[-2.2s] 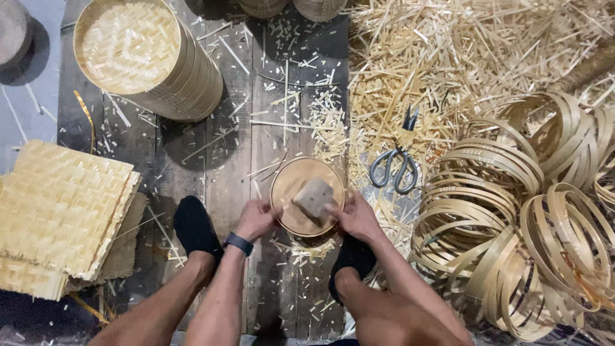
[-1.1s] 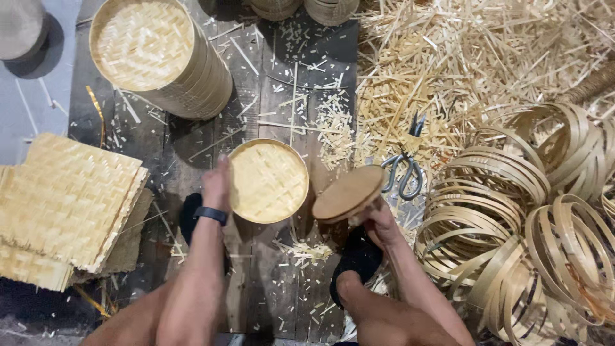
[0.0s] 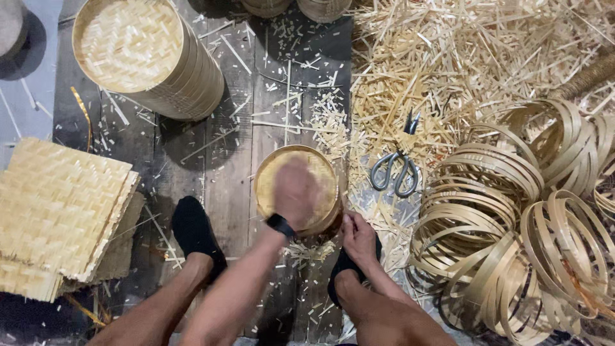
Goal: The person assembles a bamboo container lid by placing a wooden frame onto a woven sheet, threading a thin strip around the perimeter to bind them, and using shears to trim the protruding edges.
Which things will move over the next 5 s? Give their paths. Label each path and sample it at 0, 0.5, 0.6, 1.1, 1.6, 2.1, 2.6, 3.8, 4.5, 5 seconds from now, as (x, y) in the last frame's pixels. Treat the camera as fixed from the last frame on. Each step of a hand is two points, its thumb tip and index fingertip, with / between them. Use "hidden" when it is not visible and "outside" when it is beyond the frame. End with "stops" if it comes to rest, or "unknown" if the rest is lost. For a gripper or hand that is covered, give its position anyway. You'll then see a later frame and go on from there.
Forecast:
round wooden mold with block handle: (322, 227) (300, 198) (300, 198) (300, 198) (300, 198) (300, 198) (300, 198) hidden hidden hidden
round woven bamboo lid: (296, 189) (269, 111) (194, 49) (121, 28) (131, 42) stops
square woven bamboo sheet: (61, 205) (61, 205) (61, 205) (61, 205) (61, 205) (51, 202) (63, 196) (310, 196) (306, 196) (316, 190)
left hand: (311, 174)/(311, 163) (236, 147)/(234, 146) (193, 119)/(201, 109) (147, 93)/(150, 77) (137, 104)/(113, 68) (103, 209)/(90, 213) (115, 225)/(79, 218) (278, 205)/(261, 193) (271, 202)/(262, 197) (279, 175)/(253, 154)
right hand: (348, 216)/(346, 210) (344, 217)/(345, 215) (345, 217)/(345, 214) (344, 214)/(345, 213) (345, 214)/(346, 212) (342, 213)/(344, 212) (345, 212)/(345, 212) (340, 202)/(343, 198) (343, 199)/(345, 196) (362, 221)/(363, 231)

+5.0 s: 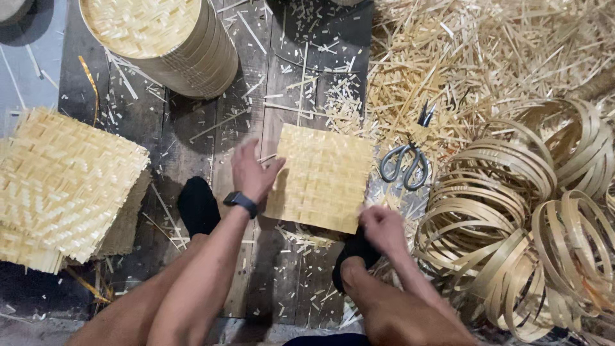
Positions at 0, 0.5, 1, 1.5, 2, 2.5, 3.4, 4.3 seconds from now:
thin bamboo strip hoop: hidden hidden hidden hidden (610, 256) outside (362, 327) (331, 217)
left hand: (283, 161)/(257, 138) (273, 187)/(267, 183) (275, 191)/(257, 185) (305, 220)/(303, 223) (306, 217)/(306, 218) (365, 236)/(361, 232) (334, 187)/(326, 242) (277, 153)/(279, 174)
right hand: (364, 211)/(365, 221) (348, 188)/(352, 187) (349, 187)/(353, 188) (351, 185)/(357, 181) (601, 249)/outside outside (342, 253)/(350, 249) (402, 166)/(389, 191)

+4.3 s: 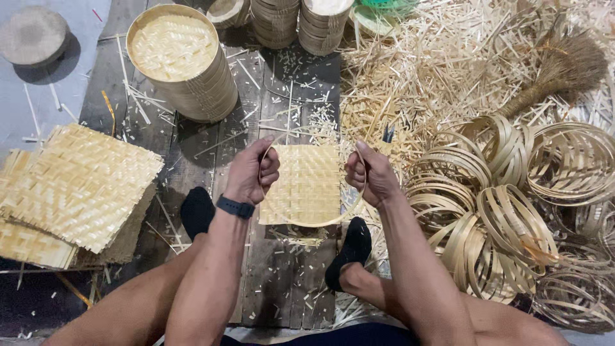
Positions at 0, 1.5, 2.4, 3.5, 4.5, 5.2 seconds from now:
square woven bamboo sheet: (300, 185) (291, 183) (293, 181) (303, 172) (294, 180) (296, 180)
thin bamboo strip hoop: (312, 187) (291, 186) (294, 187) (302, 179) (296, 185) (297, 185)
left hand: (267, 138)/(269, 154) (257, 185)/(252, 180) (259, 189)/(253, 186) (291, 153)/(291, 148) (289, 155)/(291, 151) (292, 151)/(292, 148)
right hand: (363, 142)/(355, 163) (324, 180)/(328, 176) (328, 182)/(330, 179) (273, 217)/(279, 184) (288, 218)/(300, 218) (290, 224)/(300, 226)

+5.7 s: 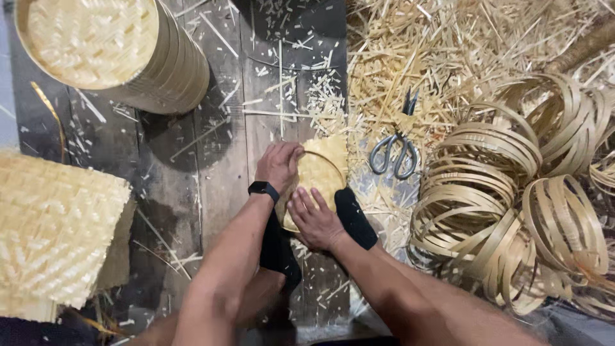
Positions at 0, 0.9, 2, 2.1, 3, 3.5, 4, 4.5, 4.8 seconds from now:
round wooden mold with block handle: hidden hidden hidden hidden (300, 199) (296, 190) (300, 186) (316, 186) (317, 189)
square woven bamboo sheet: (317, 179) (308, 195) (295, 204) (294, 205) (300, 199) (296, 190) (300, 186) (316, 186) (317, 189)
thin bamboo strip hoop: (312, 190) (308, 194) (295, 203) (295, 204) (300, 200) (296, 191) (300, 187) (316, 187) (317, 190)
metal shears: (398, 141) (398, 141) (398, 141) (398, 141) (396, 148) (389, 168) (405, 191) (366, 185) (361, 177)
left hand: (298, 154)/(297, 151) (300, 150)/(298, 152) (258, 186)/(261, 187) (259, 190)/(261, 190) (288, 234)/(294, 219) (311, 189)/(298, 163) (314, 190)/(293, 162) (328, 194)/(311, 162) (329, 197)/(313, 164)
right hand: (293, 236)/(288, 204) (317, 156)/(316, 155) (260, 172)/(282, 176) (263, 170)/(286, 174) (382, 180)/(395, 176) (381, 182)/(383, 181) (392, 196)/(386, 209) (376, 197)/(391, 191) (369, 187)/(383, 178)

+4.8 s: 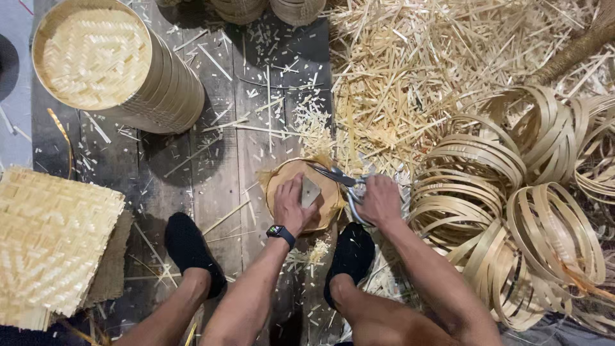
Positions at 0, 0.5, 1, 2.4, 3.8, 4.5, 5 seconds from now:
metal shears: (350, 185) (351, 183) (370, 175) (343, 184) (346, 183) stops
left hand: (315, 203)/(300, 171) (313, 212)/(313, 177) (300, 216)/(310, 186) (310, 213)/(296, 174) (314, 207)/(289, 178) (303, 216)/(303, 180) (309, 214)/(300, 179)
right hand: (358, 195)/(372, 186) (369, 189)/(375, 182) (361, 183)/(370, 198) (356, 194)/(367, 187) (353, 192)/(369, 183) (359, 190)/(371, 180) (363, 189)/(372, 185)

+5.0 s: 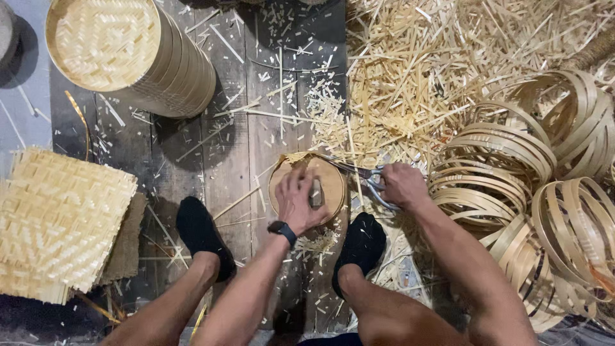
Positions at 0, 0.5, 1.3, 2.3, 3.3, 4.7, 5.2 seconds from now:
round wooden mold with block handle: (307, 192) (307, 192) (312, 194) (314, 197) (317, 204) (307, 187) (305, 198)
square woven bamboo sheet: (307, 192) (307, 192) (312, 194) (314, 197) (317, 204) (307, 187) (305, 198)
thin bamboo strip hoop: (307, 193) (307, 192) (312, 195) (314, 197) (317, 204) (307, 188) (305, 199)
metal shears: (365, 175) (363, 173) (351, 175) (404, 153) (397, 158) stops
left hand: (323, 207)/(315, 171) (320, 204)/(323, 180) (323, 209)/(315, 170) (325, 186)/(315, 156) (319, 160)/(314, 163) (292, 212)/(294, 208) (278, 207)/(277, 203)
right hand: (380, 182)/(391, 179) (381, 183)/(388, 170) (366, 181)/(379, 169) (384, 176)/(404, 175) (348, 189)/(353, 192) (334, 209)/(331, 215) (331, 206)/(344, 194)

